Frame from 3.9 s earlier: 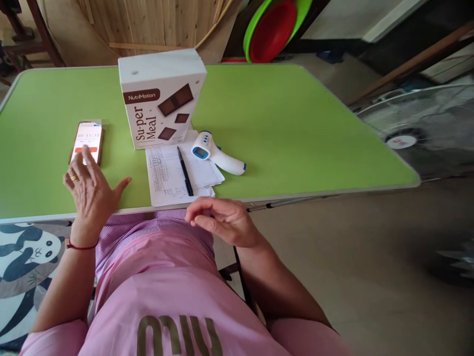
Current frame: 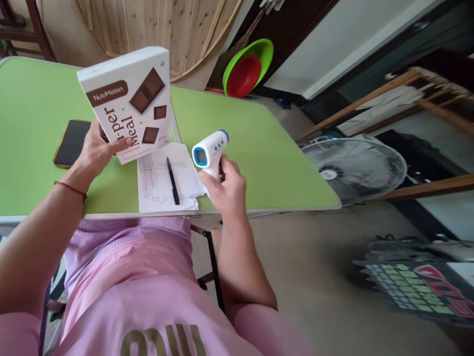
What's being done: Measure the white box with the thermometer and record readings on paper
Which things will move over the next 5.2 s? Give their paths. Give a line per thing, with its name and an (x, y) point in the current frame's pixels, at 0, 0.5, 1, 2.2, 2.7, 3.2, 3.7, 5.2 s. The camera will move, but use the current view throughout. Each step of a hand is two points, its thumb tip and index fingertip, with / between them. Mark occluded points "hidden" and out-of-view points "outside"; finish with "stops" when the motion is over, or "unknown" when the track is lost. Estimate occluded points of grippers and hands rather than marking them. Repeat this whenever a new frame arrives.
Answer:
white and blue infrared thermometer: (211, 161) (198, 162) (199, 167) stops
black pen: (173, 181) (173, 181) (179, 181) (198, 193) (191, 191) (191, 193) (192, 191) (199, 190)
right hand: (199, 174)/(205, 159) (196, 167)/(199, 156) (178, 177)/(171, 165) (171, 190)/(167, 188) (165, 192)/(163, 194) (165, 194)/(162, 195) (167, 192)/(164, 195) (171, 190)/(169, 195)

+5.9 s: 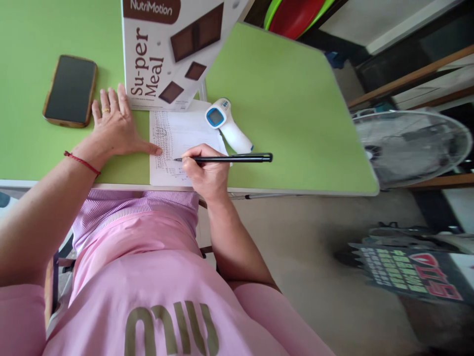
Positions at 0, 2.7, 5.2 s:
white Super Meal box: (176, 47) (172, 68) hidden
white and blue infrared thermometer: (228, 127) (181, 174) (221, 132)
black pen: (224, 158) hidden (179, 152)
left hand: (164, 156)/(122, 83) (147, 130)/(128, 112) unknown
right hand: (186, 158)/(183, 164) (156, 194)/(155, 186) (210, 143)/(217, 128)

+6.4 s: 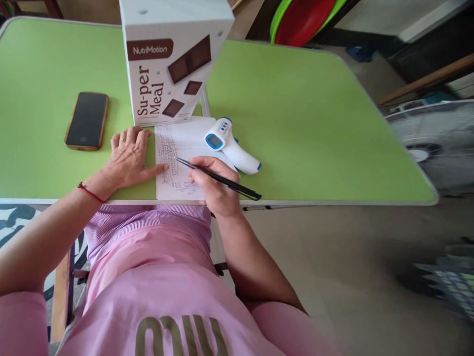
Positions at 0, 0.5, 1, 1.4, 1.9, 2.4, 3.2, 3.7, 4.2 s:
black pen: (219, 178) (222, 181) (220, 181) (223, 180) (222, 181) (222, 182) (229, 182) stops
right hand: (195, 170)/(190, 165) (187, 176)/(191, 182) (185, 176)/(190, 182) (187, 175)/(191, 181) (187, 176)/(192, 182) (189, 176)/(193, 183) (195, 175)/(197, 183) stops

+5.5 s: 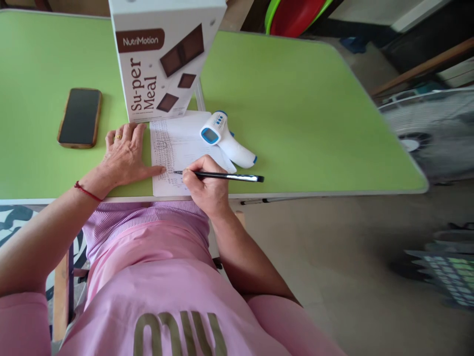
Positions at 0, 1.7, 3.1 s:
white Super Meal box: (163, 55) (157, 68) (152, 78)
white and blue infrared thermometer: (227, 141) (219, 140) (174, 175)
black pen: (219, 175) (178, 166) hidden
left hand: (163, 172)/(150, 127) (149, 111)/(128, 81) (133, 120)/(125, 110)
right hand: (187, 170)/(190, 177) (211, 151)/(219, 142) (160, 199)/(160, 198)

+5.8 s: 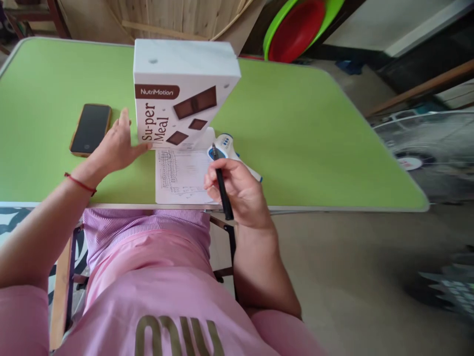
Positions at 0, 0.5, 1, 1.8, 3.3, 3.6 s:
black pen: (221, 183) (229, 191) (218, 189) stops
left hand: (151, 149)/(140, 121) (177, 215)/(174, 194) (167, 205)/(175, 195) stops
right hand: (209, 190)/(210, 172) (188, 182)/(187, 178) (182, 183)/(182, 189) (183, 184)/(183, 189) (189, 183)/(188, 190) (187, 184)/(187, 190)

